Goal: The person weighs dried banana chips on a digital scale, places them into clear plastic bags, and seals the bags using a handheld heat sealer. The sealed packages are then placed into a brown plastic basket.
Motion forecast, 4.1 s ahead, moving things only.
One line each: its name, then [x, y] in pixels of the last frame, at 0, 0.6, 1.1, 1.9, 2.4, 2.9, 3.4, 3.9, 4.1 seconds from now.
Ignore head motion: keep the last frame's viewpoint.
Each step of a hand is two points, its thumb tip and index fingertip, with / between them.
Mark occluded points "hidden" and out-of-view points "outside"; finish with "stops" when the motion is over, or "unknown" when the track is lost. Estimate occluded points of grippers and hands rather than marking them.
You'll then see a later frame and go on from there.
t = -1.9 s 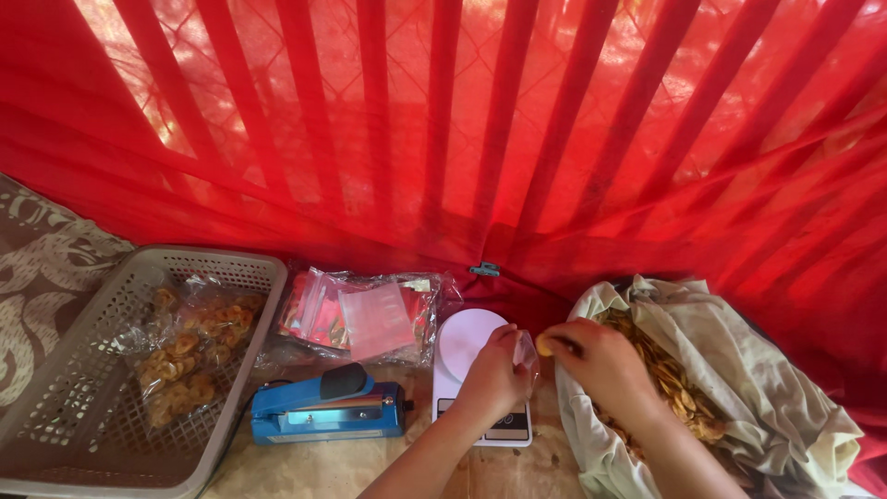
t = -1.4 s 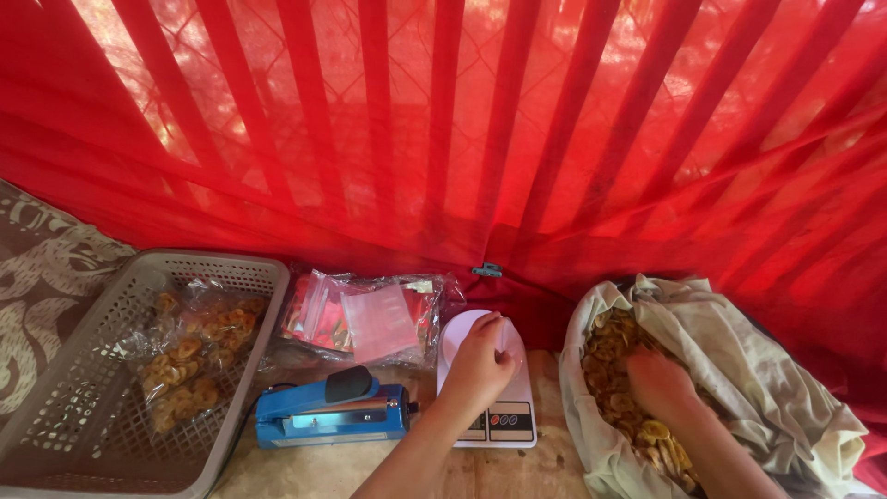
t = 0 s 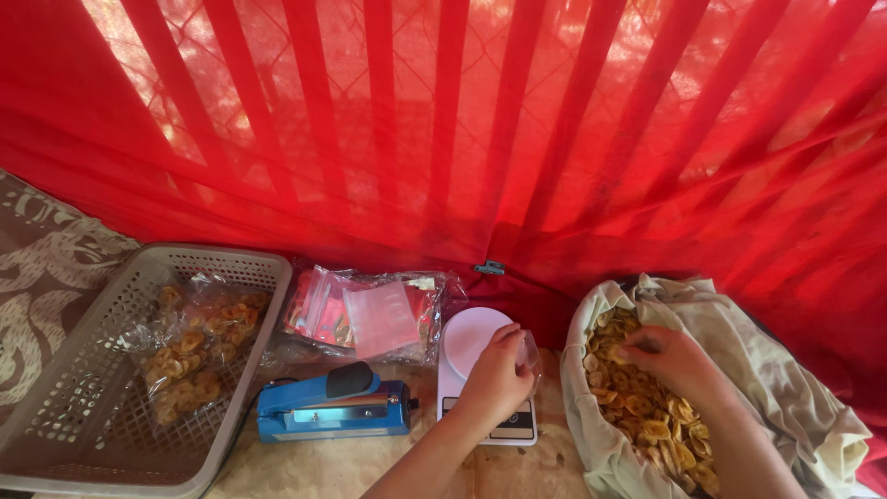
right hand: [615, 350]/[617, 348] [629, 339]/[630, 335] [652, 347]/[657, 341] [625, 353]/[623, 345] [555, 332]/[553, 323] [602, 365]/[606, 356] [574, 335]/[573, 326] [635, 383]/[615, 367] [620, 369]/[615, 361]

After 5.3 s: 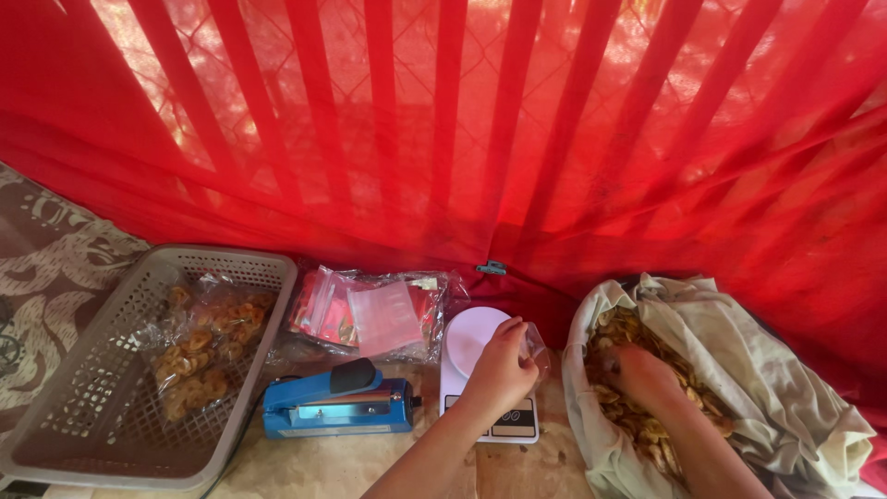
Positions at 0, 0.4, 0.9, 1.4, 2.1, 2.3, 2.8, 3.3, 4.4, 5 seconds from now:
left hand: [526, 360]/[524, 324] [547, 360]/[530, 325] [523, 356]/[522, 320] [527, 357]/[523, 323] [530, 359]/[525, 322] stops
right hand: [605, 375]/[605, 363] [568, 343]/[568, 332] [643, 372]/[642, 370] [612, 344]/[612, 339] [602, 329]/[598, 321] [619, 367]/[621, 363] [562, 334]/[564, 325] [616, 347]/[615, 336] [614, 330]/[611, 324] [624, 350]/[618, 338]

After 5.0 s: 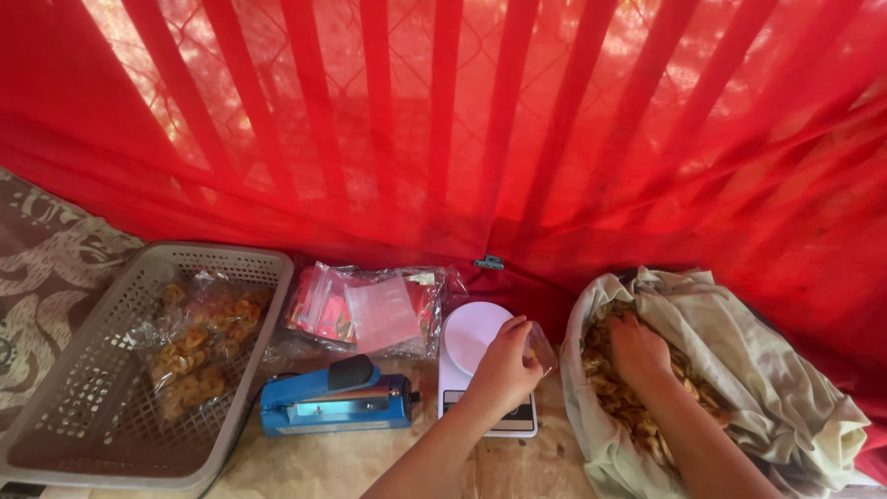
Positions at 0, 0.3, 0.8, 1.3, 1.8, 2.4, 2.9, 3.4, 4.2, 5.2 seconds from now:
left hand: [531, 358]/[527, 322] [532, 359]/[527, 323] [534, 363]/[529, 326] [523, 353]/[521, 315] [534, 362]/[530, 328] [523, 355]/[518, 319] [536, 361]/[531, 324] [525, 359]/[520, 321] [528, 357]/[525, 318] [550, 370]/[538, 328]
right hand: [621, 344]/[616, 332] [625, 348]/[615, 337] [604, 321]/[605, 315] [597, 330]/[600, 326] [580, 319]/[580, 312] [636, 358]/[635, 356] [574, 333]/[576, 329] [635, 357]/[629, 350] [627, 362]/[618, 353] [568, 331]/[564, 320]

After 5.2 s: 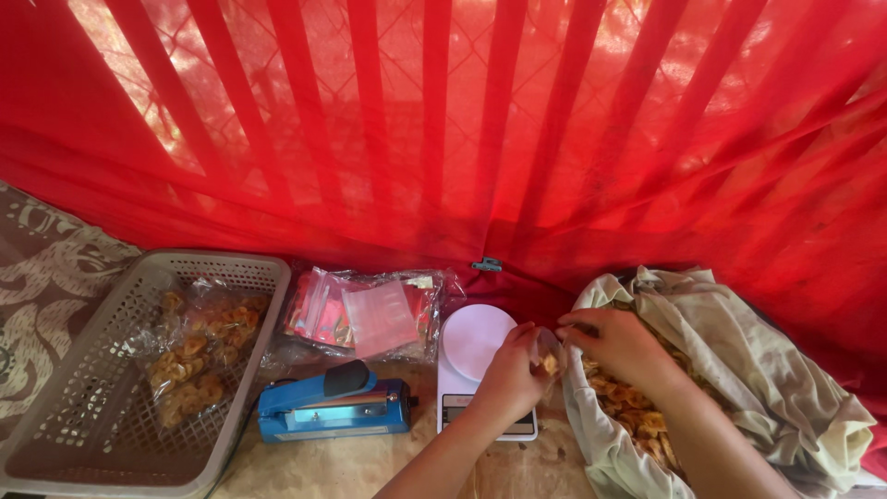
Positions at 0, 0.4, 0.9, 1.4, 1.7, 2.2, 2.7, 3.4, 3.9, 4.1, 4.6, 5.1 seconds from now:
small clear plastic bag: [547, 355] [540, 352] [545, 353] [542, 352] [542, 352] [545, 354] [532, 347] [534, 350] [535, 350] [538, 352] [539, 352] [523, 339]
left hand: [551, 370]/[538, 328] [530, 361]/[526, 324] [542, 366]/[538, 327] [533, 362]/[528, 325] [534, 363]/[527, 325] [543, 366]/[536, 325] [524, 359]/[518, 323] [526, 359]/[520, 324] [528, 360]/[522, 325] [530, 361]/[524, 325] [542, 362]/[528, 326] [514, 349]/[510, 310]
right hand: [568, 331]/[565, 319] [644, 363]/[643, 360] [588, 327]/[579, 326] [629, 317]/[625, 316] [646, 331]/[647, 325] [576, 340]/[574, 322] [622, 362]/[618, 348] [651, 354]/[633, 341] [637, 362]/[631, 349] [619, 349]/[623, 340] [560, 348]/[561, 337] [640, 362]/[638, 358]

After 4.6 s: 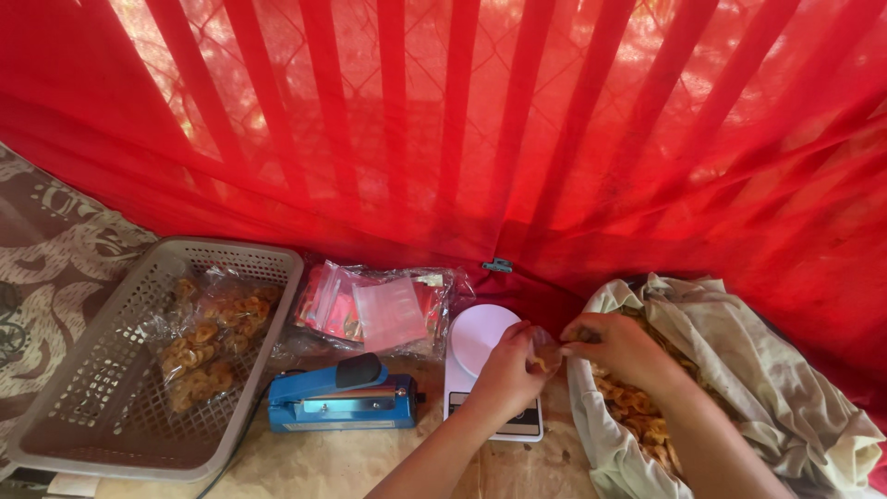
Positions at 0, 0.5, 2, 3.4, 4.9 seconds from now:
small clear plastic bag: [545, 353] [529, 339] [541, 340] [530, 338] [538, 348]
left hand: [548, 364]/[534, 327] [521, 349]/[518, 311] [537, 350]/[531, 314] [521, 346]/[516, 313] [531, 355]/[525, 319]
right hand: [566, 350]/[568, 340] [644, 367]/[643, 364] [581, 334]/[590, 335] [650, 348]/[652, 348] [644, 373]/[644, 372]

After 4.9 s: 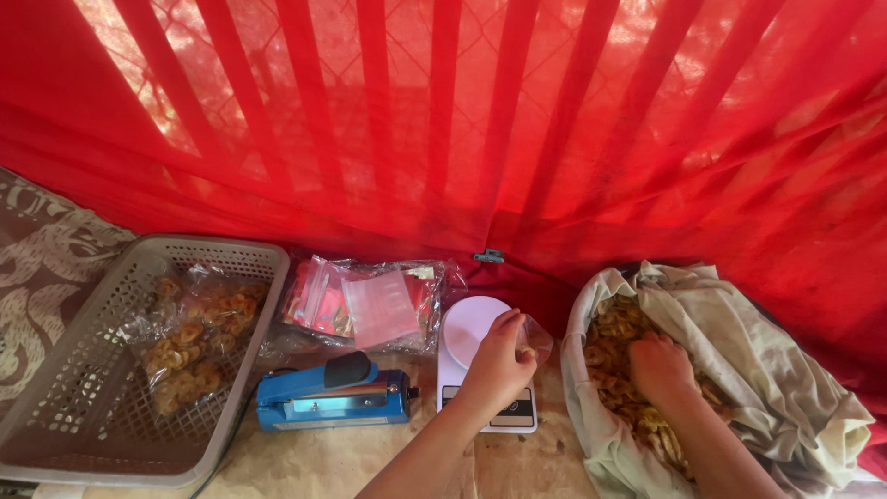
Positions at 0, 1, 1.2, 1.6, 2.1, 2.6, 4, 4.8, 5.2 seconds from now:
small clear plastic bag: [535, 342] [507, 347] [503, 335] [481, 325] [484, 339] [484, 339] [484, 339] [484, 339] [500, 341]
left hand: [528, 349]/[521, 312] [491, 329]/[488, 313] [484, 326]/[481, 314] [478, 383]/[477, 343] [459, 360]/[469, 343] [460, 366]/[471, 351] [458, 370]/[471, 353] [477, 407]/[497, 389] [475, 360]/[480, 331]
right hand: [642, 364]/[642, 362] [534, 349]/[525, 340] [543, 335]/[526, 329] [533, 342]/[513, 327] [644, 319]/[641, 310] [614, 346]/[610, 332] [629, 367]/[635, 351] [520, 383]/[506, 355] [546, 365]/[538, 355]

